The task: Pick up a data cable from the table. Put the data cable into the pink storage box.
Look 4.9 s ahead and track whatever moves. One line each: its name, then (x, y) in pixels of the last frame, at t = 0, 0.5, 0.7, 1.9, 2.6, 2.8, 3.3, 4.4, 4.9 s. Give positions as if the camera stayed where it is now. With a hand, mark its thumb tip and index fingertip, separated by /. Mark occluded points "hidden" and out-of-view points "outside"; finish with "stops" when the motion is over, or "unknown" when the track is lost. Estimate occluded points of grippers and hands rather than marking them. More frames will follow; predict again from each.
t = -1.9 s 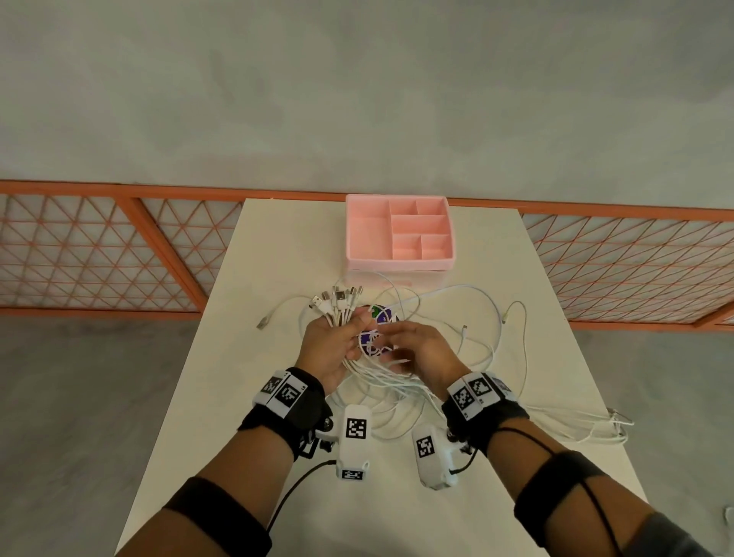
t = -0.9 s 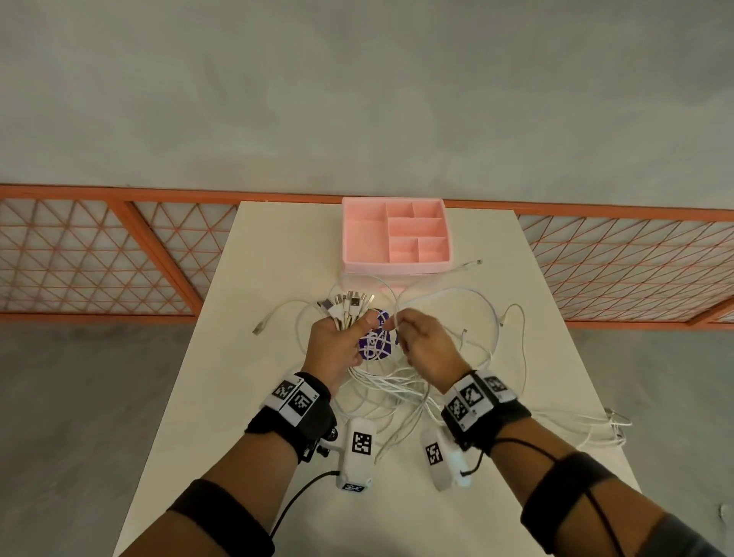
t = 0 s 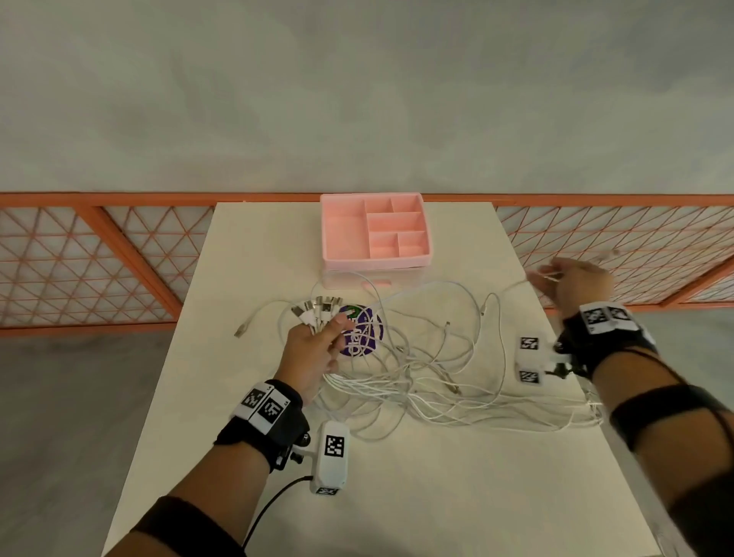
bundle of white data cables: (384, 390) (387, 377) (389, 360) (395, 410) (318, 423) (300, 425) (313, 397) (362, 391) (361, 398)
white data cable: (499, 293) (508, 331) (520, 324) hidden hidden hidden hidden hidden hidden
light blue data cable: (468, 293) (468, 293) (468, 293) (468, 293) (456, 295) (453, 293) (445, 291) (394, 295) (350, 293)
left hand: (340, 315)/(352, 329) (336, 293)/(349, 310) (345, 273)/(360, 293) (299, 338)/(307, 356) (277, 363)/(285, 380) (273, 362)/(284, 379) (284, 333)/(291, 342) (329, 318)/(327, 338) (336, 324)/(339, 341)
right hand: (556, 272)/(550, 265) (574, 315)/(586, 284) (382, 337)/(382, 307) (524, 425)/(546, 409) (304, 385)/(311, 393) (304, 394)/(312, 383) (312, 354)/(318, 357) (407, 310)/(406, 306) (358, 279)/(355, 295)

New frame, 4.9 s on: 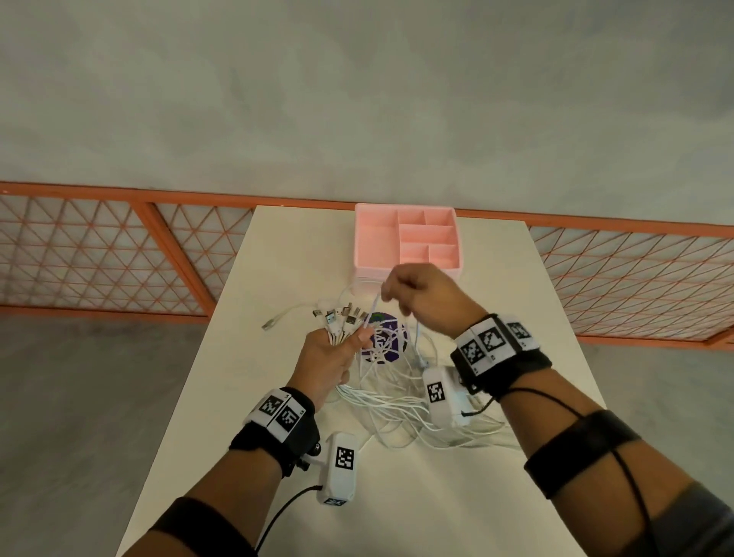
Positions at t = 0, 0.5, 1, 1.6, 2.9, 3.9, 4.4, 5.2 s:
bundle of white data cables: (384, 403) (393, 403) (393, 394) (391, 404) (390, 416) (396, 423) (401, 385) (378, 376)
light blue data cable: (381, 299) (463, 213) (393, 306) (408, 231) (413, 321) (443, 317) (400, 361) (378, 361)
left hand: (365, 328)/(366, 345) (355, 324)/(354, 344) (378, 318)/(372, 342) (370, 328)/(369, 350) (366, 345)/(369, 356) (376, 354)/(377, 368) (384, 311)/(391, 321) (345, 303)/(355, 304)
right hand: (390, 285)/(386, 301) (526, 163)/(517, 176) (409, 312)/(404, 285) (430, 190)/(426, 195) (423, 309)/(407, 310) (443, 256)/(432, 263) (406, 342)/(395, 339) (375, 348)/(381, 372)

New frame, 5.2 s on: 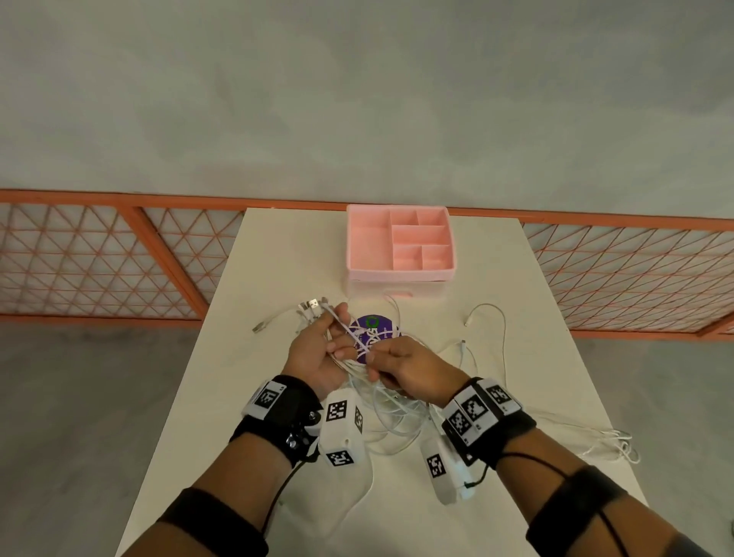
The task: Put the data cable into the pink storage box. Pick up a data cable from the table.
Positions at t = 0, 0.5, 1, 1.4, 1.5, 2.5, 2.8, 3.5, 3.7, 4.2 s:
bundle of white data cables: (373, 382) (377, 379) (392, 386) (383, 388) (381, 387) (376, 353) (392, 366) (399, 374) (398, 375) (408, 366)
light blue data cable: (373, 365) (404, 396) (401, 376) (385, 353) (382, 356) (405, 353) (450, 350) (529, 307) (521, 333) hidden
left hand: (338, 309)/(348, 310) (313, 312)/(322, 310) (351, 306)/(365, 313) (367, 313)/(386, 326) (366, 314)/(384, 329) (299, 287)/(315, 296) (305, 289)/(321, 299) (305, 293)/(319, 303) (310, 292)/(323, 303) (344, 262)/(359, 276)
right hand: (368, 355)/(375, 379) (418, 409)/(421, 419) (397, 331)/(398, 335) (376, 300)/(376, 303) (375, 300)/(376, 301) (421, 352)/(430, 355) (502, 342)/(511, 347) (667, 274)/(708, 266) (614, 311)/(639, 299) (385, 335)/(389, 304)

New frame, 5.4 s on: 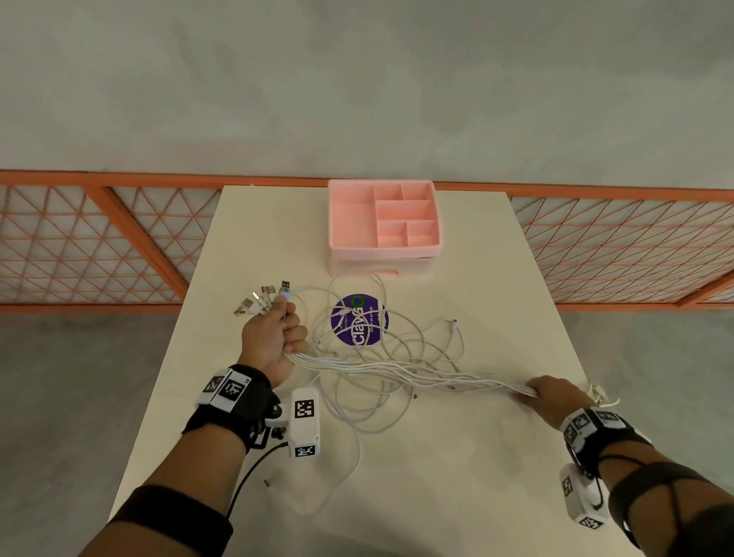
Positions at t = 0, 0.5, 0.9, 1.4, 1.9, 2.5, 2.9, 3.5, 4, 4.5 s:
bundle of white data cables: (390, 369) (399, 422) (383, 420) (381, 397) (373, 395) (367, 377) (368, 366) (378, 364) (371, 380) (376, 379)
white data cable: (442, 345) (442, 345) (419, 355) (414, 301) (358, 317) (367, 339) (376, 339) (381, 307) (379, 264) (365, 315)
left hand: (282, 297)/(291, 311) (333, 327)/(340, 345) (333, 333)/(333, 354) (350, 310)/(351, 334) (348, 308)/(365, 332) (325, 303)/(342, 322) (322, 290)/(335, 315) (325, 282)/(327, 312) (347, 309)/(358, 316) (357, 306)/(353, 316)
right hand: (512, 392)/(534, 409) (510, 401)/(519, 372) (407, 378)/(423, 379) (421, 268)/(423, 281) (363, 314)/(358, 315) (378, 351)/(373, 350) (378, 341)/(377, 342) (386, 307)/(385, 290) (390, 284)/(382, 261) (372, 310)/(360, 313)

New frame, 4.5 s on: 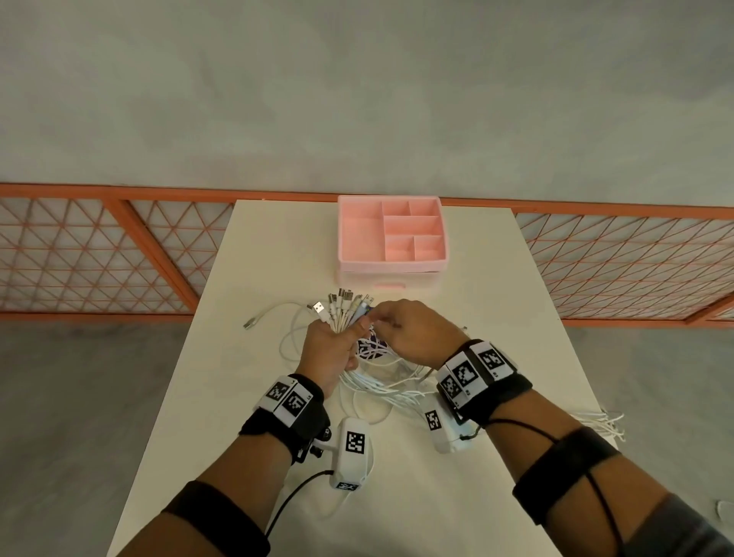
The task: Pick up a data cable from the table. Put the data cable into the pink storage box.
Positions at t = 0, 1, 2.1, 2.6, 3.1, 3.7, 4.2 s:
bundle of white data cables: (384, 390) (392, 391) (391, 390) (390, 394) (403, 391) (362, 346) (386, 366)
white data cable: (373, 327) (392, 316) (431, 294) (419, 294) (473, 297) (484, 304) (495, 329)
left hand: (365, 318)/(362, 329) (370, 318)/(367, 328) (366, 317)/(364, 333) (366, 318)/(368, 333) (347, 306)/(355, 320) (339, 274)/(350, 296) (300, 294)/(308, 314)
right hand: (381, 322)/(369, 325) (392, 318)/(385, 313) (460, 304)/(469, 273) (425, 290)/(425, 294) (551, 274)/(545, 279) (352, 362)/(360, 366) (450, 389)/(459, 386)

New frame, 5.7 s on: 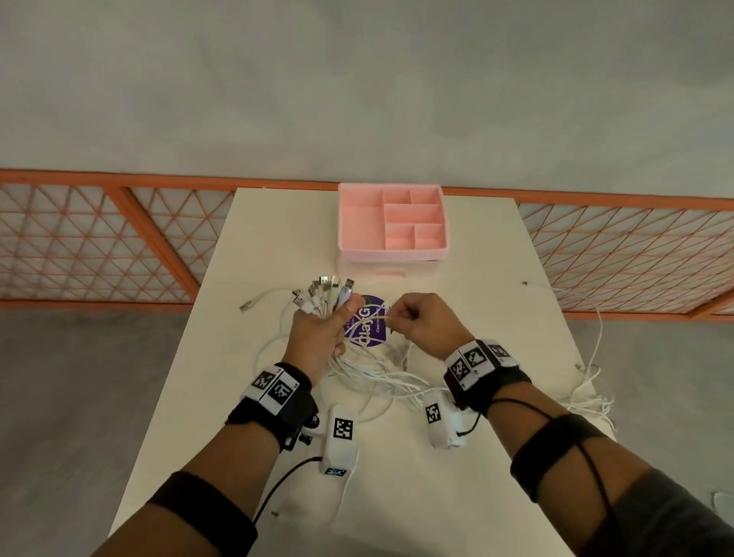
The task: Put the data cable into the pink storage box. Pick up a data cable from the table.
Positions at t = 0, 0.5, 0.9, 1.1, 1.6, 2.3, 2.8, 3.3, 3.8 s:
beige data cable: (384, 318) (429, 226) (399, 298) (374, 299) (471, 173) (377, 246) (449, 223) (465, 274) (377, 285)
left hand: (359, 296)/(354, 309) (344, 316)/(344, 325) (363, 304)/(356, 320) (362, 301)/(361, 316) (341, 307)/(348, 312) (363, 295)/(366, 306) (345, 304)/(354, 311) (352, 297)/(359, 302) (353, 296)/(361, 300)
right hand: (388, 323)/(393, 326) (484, 203)/(476, 204) (415, 291)/(409, 279) (374, 298)/(377, 310) (556, 142)/(542, 146) (373, 307)/(377, 293) (477, 216)/(471, 224) (497, 283)/(502, 276) (379, 278)/(383, 290)

